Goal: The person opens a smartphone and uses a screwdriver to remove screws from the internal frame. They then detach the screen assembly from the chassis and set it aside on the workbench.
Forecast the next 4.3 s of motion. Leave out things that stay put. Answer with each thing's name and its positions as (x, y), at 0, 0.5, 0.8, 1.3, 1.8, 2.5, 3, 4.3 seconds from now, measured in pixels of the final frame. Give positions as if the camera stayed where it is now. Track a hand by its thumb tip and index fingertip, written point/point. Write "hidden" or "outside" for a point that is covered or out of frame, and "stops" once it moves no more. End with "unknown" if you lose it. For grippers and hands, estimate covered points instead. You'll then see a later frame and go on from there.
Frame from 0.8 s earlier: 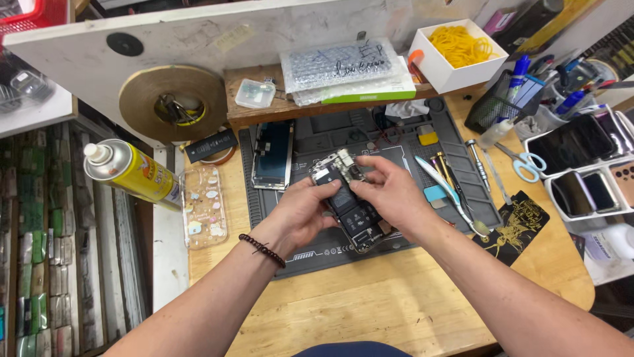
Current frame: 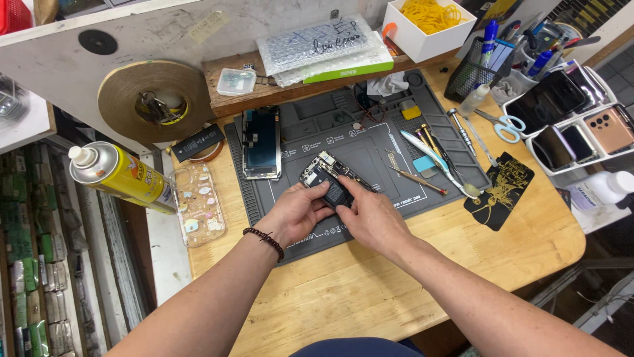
opened smartphone chassis: (340, 185) (339, 185) (341, 184) (341, 183) (343, 194) (345, 204) stops
phone screen assembly: (262, 143) (262, 143) (262, 143) (262, 143) (262, 143) (264, 144) (268, 172) (318, 174)
left hand: (325, 181)/(332, 181) (329, 181)/(329, 181) (331, 183)/(332, 181) (332, 184)/(332, 182) (336, 188)/(334, 182) (259, 155)/(236, 146) (263, 182)/(255, 180) (269, 137)/(273, 141)
right hand: (340, 209)/(342, 176) (347, 201)/(350, 176) (350, 211)/(349, 180) (349, 210)/(348, 180) (343, 218)/(358, 160) (358, 195)/(370, 161) (355, 188)/(358, 171) (333, 167)/(324, 152)

